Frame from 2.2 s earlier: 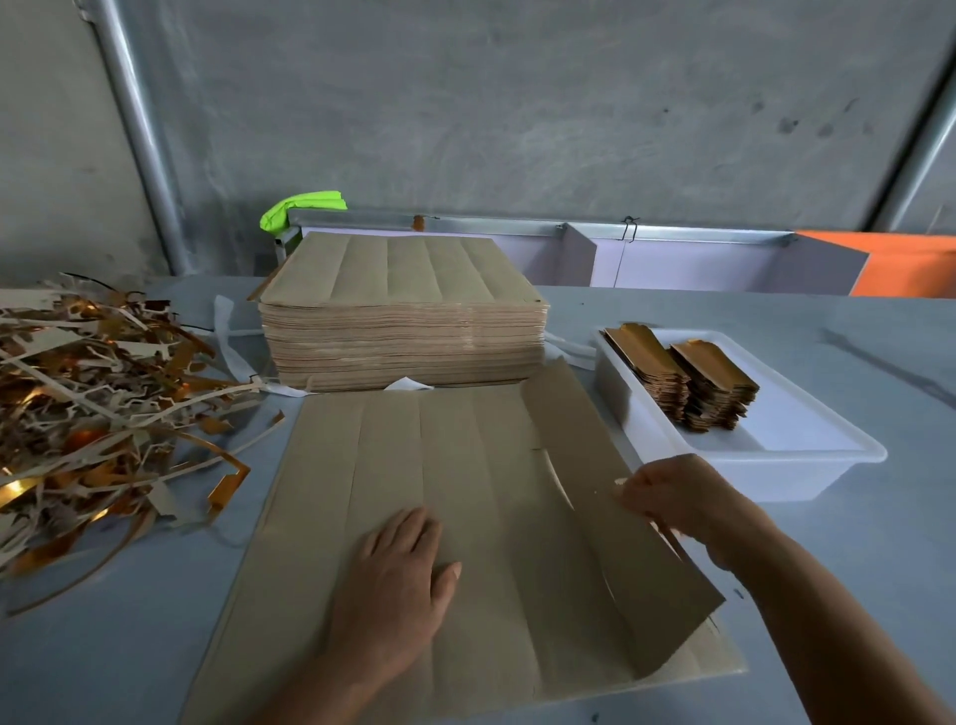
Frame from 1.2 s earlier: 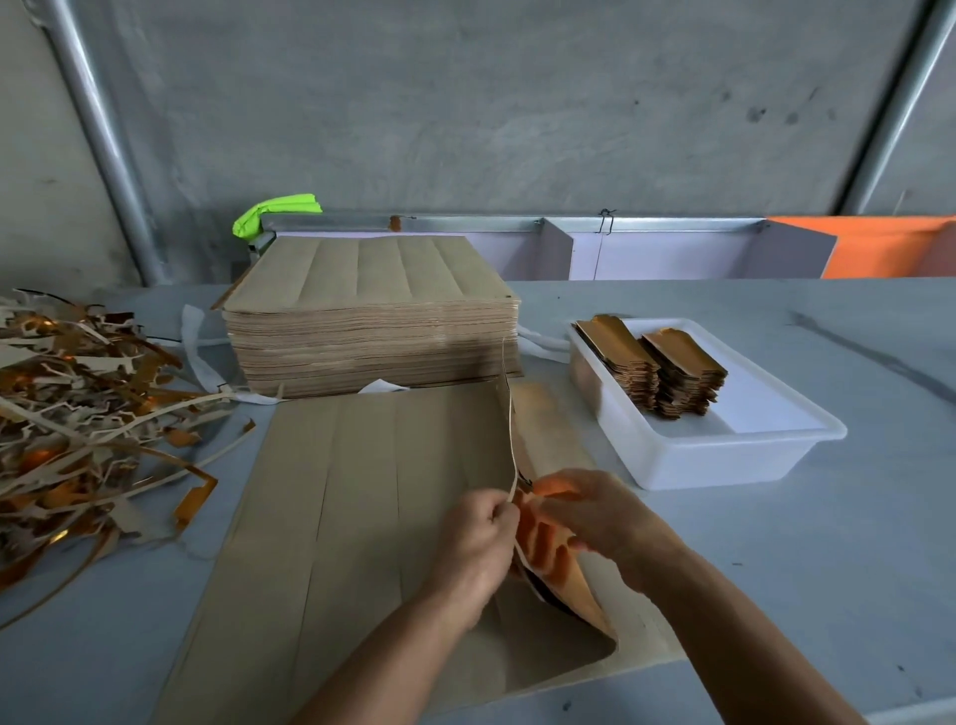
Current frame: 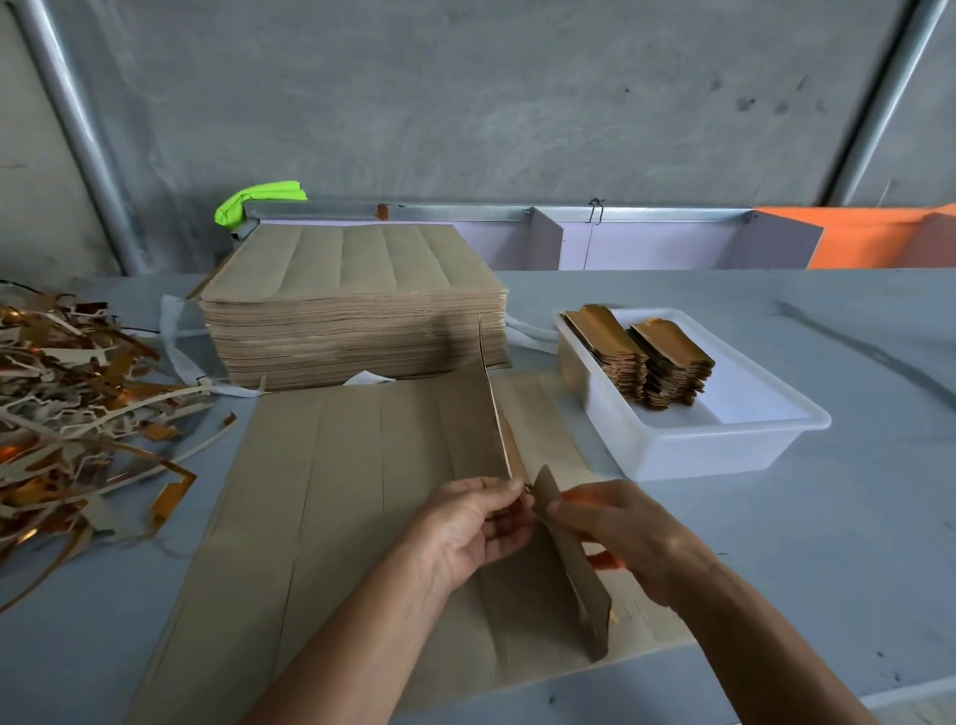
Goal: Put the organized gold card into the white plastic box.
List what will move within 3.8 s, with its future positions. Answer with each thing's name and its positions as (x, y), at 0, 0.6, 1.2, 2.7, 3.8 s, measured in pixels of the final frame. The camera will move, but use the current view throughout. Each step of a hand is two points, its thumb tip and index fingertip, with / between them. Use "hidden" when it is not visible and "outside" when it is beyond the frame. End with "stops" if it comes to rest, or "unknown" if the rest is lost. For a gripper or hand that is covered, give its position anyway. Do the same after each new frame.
die-cut gold cardboard sheet: (396, 516) (419, 520) (415, 520) (415, 519) (405, 500)
left hand: (526, 488)/(525, 491) (547, 542)/(544, 527) (543, 567)/(546, 531) (579, 527)/(574, 542) (459, 517)/(474, 537)
right hand: (540, 505)/(546, 504) (622, 503)/(605, 479) (687, 556)/(704, 594) (665, 499)/(646, 498) (654, 534)/(649, 505)

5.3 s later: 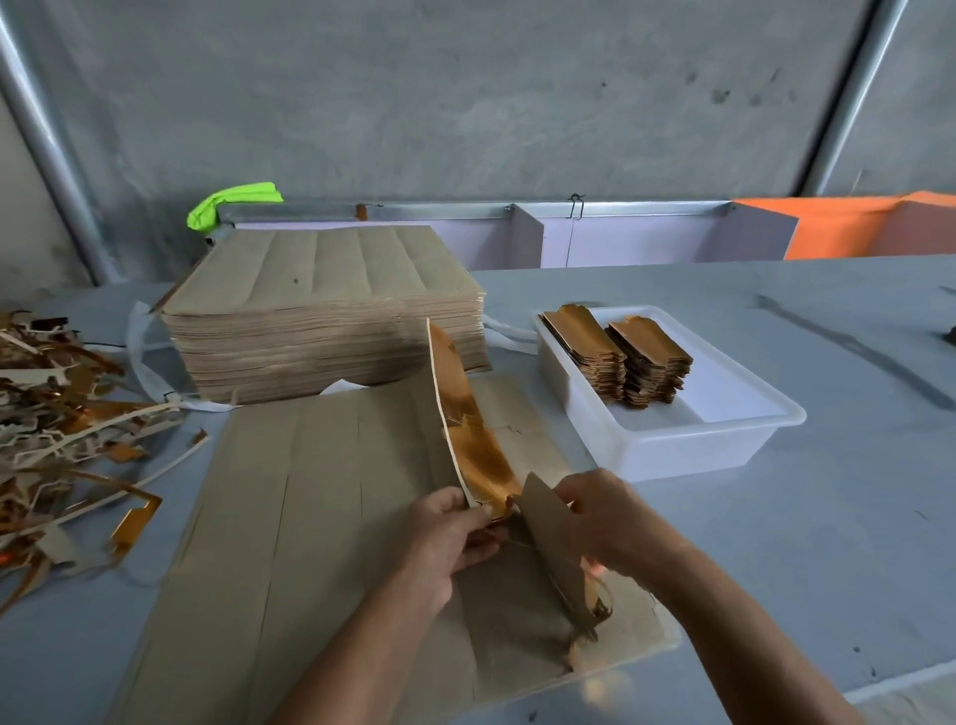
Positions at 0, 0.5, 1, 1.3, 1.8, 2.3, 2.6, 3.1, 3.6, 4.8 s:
die-cut gold cardboard sheet: (381, 523) (378, 515) (376, 518) (372, 516) (370, 513) (348, 494) (389, 520) (389, 508) (388, 504) (391, 500)
bunch of brown-backed gold cards: (565, 553) (627, 516) (490, 457) (479, 469) (497, 467) (465, 482) (497, 462) (554, 403) (467, 397) (453, 403)
left hand: (491, 509)/(492, 504) (462, 485)/(465, 487) (479, 496)/(475, 501) (467, 491)/(465, 499) (481, 494)/(462, 501) (437, 406)/(428, 429) (382, 415)/(400, 424) (399, 395)/(416, 412) (441, 390)/(447, 409) (421, 371)/(418, 384)
right hand: (543, 510)/(534, 503) (639, 491)/(623, 498) (514, 439)/(501, 353) (468, 454)/(464, 450) (486, 436)/(488, 448) (455, 448)/(449, 450) (505, 434)/(502, 436) (582, 379)/(572, 362) (445, 368)/(447, 384) (477, 384)/(454, 326)

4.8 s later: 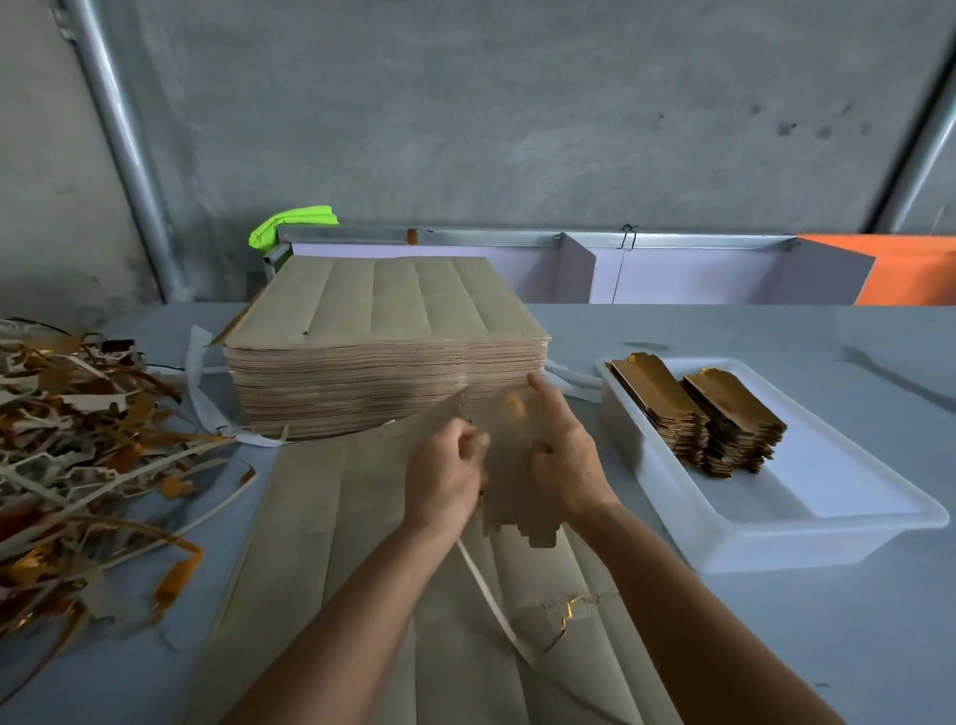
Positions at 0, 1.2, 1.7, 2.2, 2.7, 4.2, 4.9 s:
die-cut gold cardboard sheet: (448, 576) (425, 551) (416, 551) (412, 552) (405, 577) (423, 588) (419, 606)
bunch of brown-backed gold cards: (520, 466) (472, 451) (490, 449) (514, 445) (573, 458) (565, 516) (593, 540)
left hand: (487, 429)/(482, 442) (422, 415)/(393, 406) (435, 411)/(411, 442) (373, 391)/(394, 419) (316, 461)/(337, 485) (437, 452)/(437, 467) (382, 461)/(400, 463)
right hand: (547, 446)/(524, 379) (467, 433)/(467, 427) (478, 428)/(484, 428) (527, 423)/(526, 427) (598, 443)/(614, 408) (534, 473)/(520, 490) (583, 489)/(579, 496)

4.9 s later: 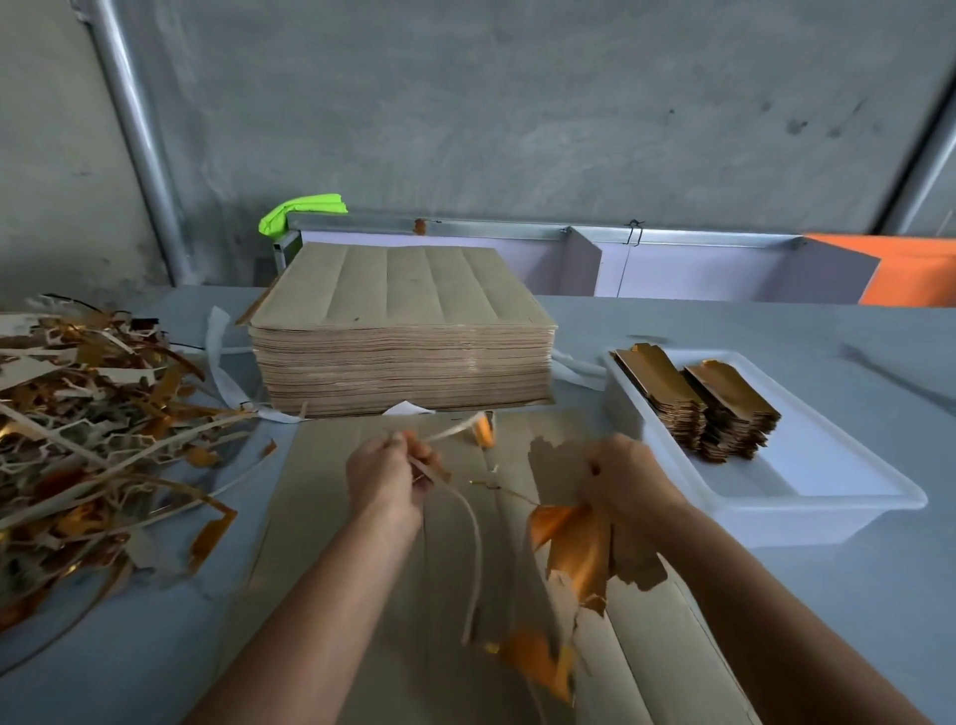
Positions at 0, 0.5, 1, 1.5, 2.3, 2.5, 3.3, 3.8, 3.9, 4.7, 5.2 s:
die-cut gold cardboard sheet: (433, 565) (413, 553) (415, 545) (431, 572) (410, 590) (417, 590) (406, 582) (407, 617) (402, 623) (366, 593) (351, 615)
bunch of brown-backed gold cards: (595, 511) (590, 407) (574, 403) (628, 421) (627, 596) (629, 588) (611, 594) (648, 548) (643, 544) (621, 606) (634, 647)
left hand: (400, 434)/(418, 435) (576, 545)/(540, 514) (592, 493)/(559, 486) (493, 456)/(503, 487) (363, 456)/(385, 487) (376, 465)/(394, 499) (454, 602)/(414, 632) (431, 550)/(404, 611) (434, 537)/(411, 603) (458, 547)/(450, 580) (471, 549)/(474, 536)
right hand: (587, 465)/(583, 471) (602, 393)/(603, 396) (589, 392)/(592, 399) (645, 407)/(657, 397) (541, 527)/(574, 553) (551, 548)/(570, 545) (598, 547)/(598, 558) (673, 541)/(674, 527) (668, 541)/(674, 519) (578, 558)/(577, 460) (601, 579)/(578, 468)

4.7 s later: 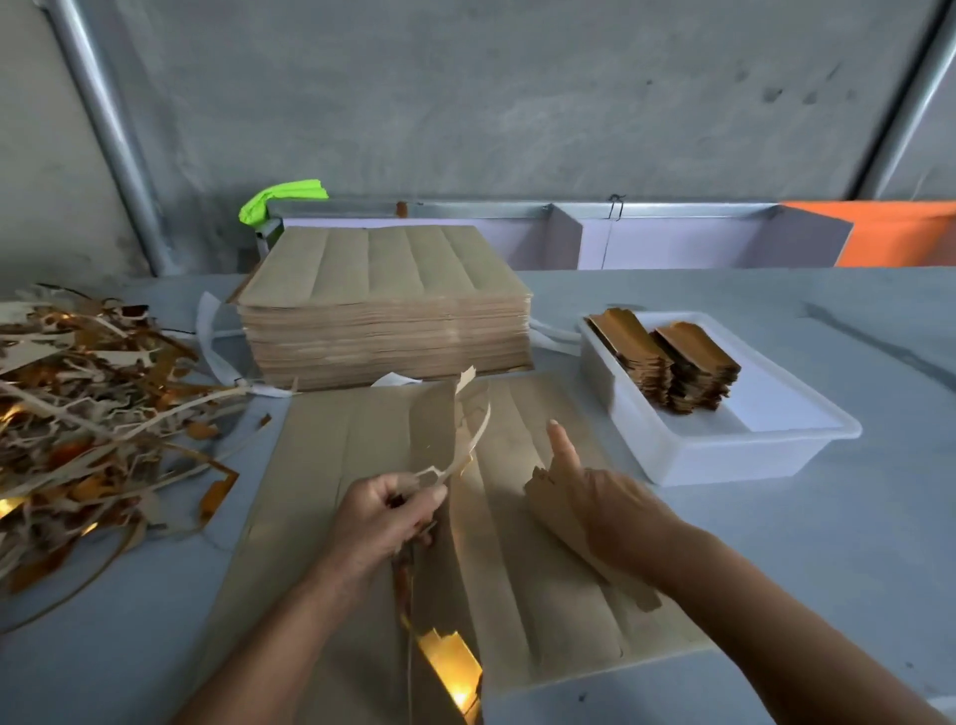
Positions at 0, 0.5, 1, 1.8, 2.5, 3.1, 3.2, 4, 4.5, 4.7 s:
die-cut gold cardboard sheet: (358, 531) (346, 548) (336, 553) (322, 558) (344, 562) (340, 562) (342, 564) (342, 549) (355, 541) (356, 538)
bunch of brown-backed gold cards: (586, 531) (591, 555) (533, 592) (515, 608) (586, 482) (544, 504) (543, 509) (544, 438) (456, 461) (462, 466)
left hand: (440, 490)/(433, 515) (451, 490)/(453, 477) (428, 523)/(429, 493) (386, 551)/(389, 558) (421, 546)/(387, 560) (435, 555)/(400, 556) (437, 552)/(398, 556) (437, 521)/(416, 516) (449, 503)/(450, 486) (458, 518)/(458, 500)
right hand: (547, 494)/(545, 409) (566, 507)/(538, 407) (504, 515)/(492, 537) (480, 544)/(492, 558) (614, 455)/(613, 437) (519, 472)/(525, 422) (525, 487)/(527, 457) (544, 418)/(538, 389) (418, 438)/(435, 451) (449, 454)/(449, 450)

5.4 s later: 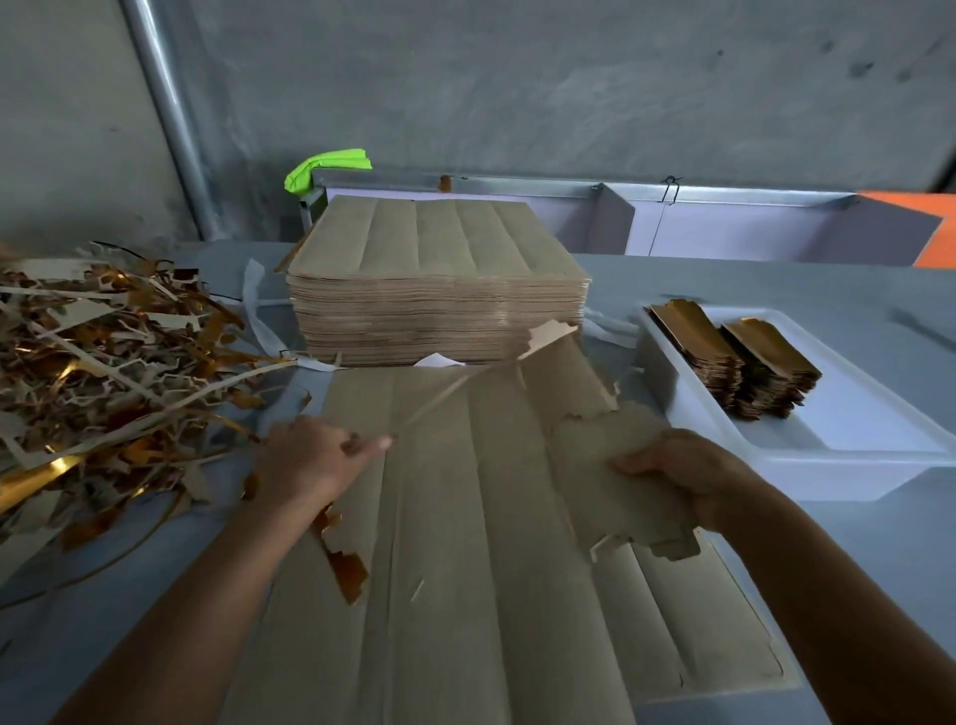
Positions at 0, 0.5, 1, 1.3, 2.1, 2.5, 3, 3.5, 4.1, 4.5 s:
die-cut gold cardboard sheet: (471, 531) (484, 538) (522, 563) (556, 558) (540, 590) (470, 574) (398, 549) (445, 583) (487, 570) (467, 528)
bunch of brown-backed gold cards: (627, 478) (585, 483) (664, 428) (756, 384) (742, 402) (677, 442) (567, 494) (661, 471) (625, 500) (606, 515)
left hand: (383, 430)/(348, 459) (520, 398)/(471, 328) (439, 376)/(428, 373) (432, 382)/(421, 378) (627, 520)/(640, 538) (499, 421)/(512, 444) (364, 382)/(375, 396) (543, 436)/(553, 451) (547, 425)/(507, 428) (432, 398)/(434, 394)
right hand: (606, 468)/(615, 455) (559, 474)/(548, 453) (661, 410)/(680, 401) (751, 378)/(768, 374) (738, 394)/(756, 393) (675, 428)/(688, 426) (569, 485)/(572, 474) (661, 465)/(670, 458) (633, 493)/(640, 488) (609, 505)/(607, 500)

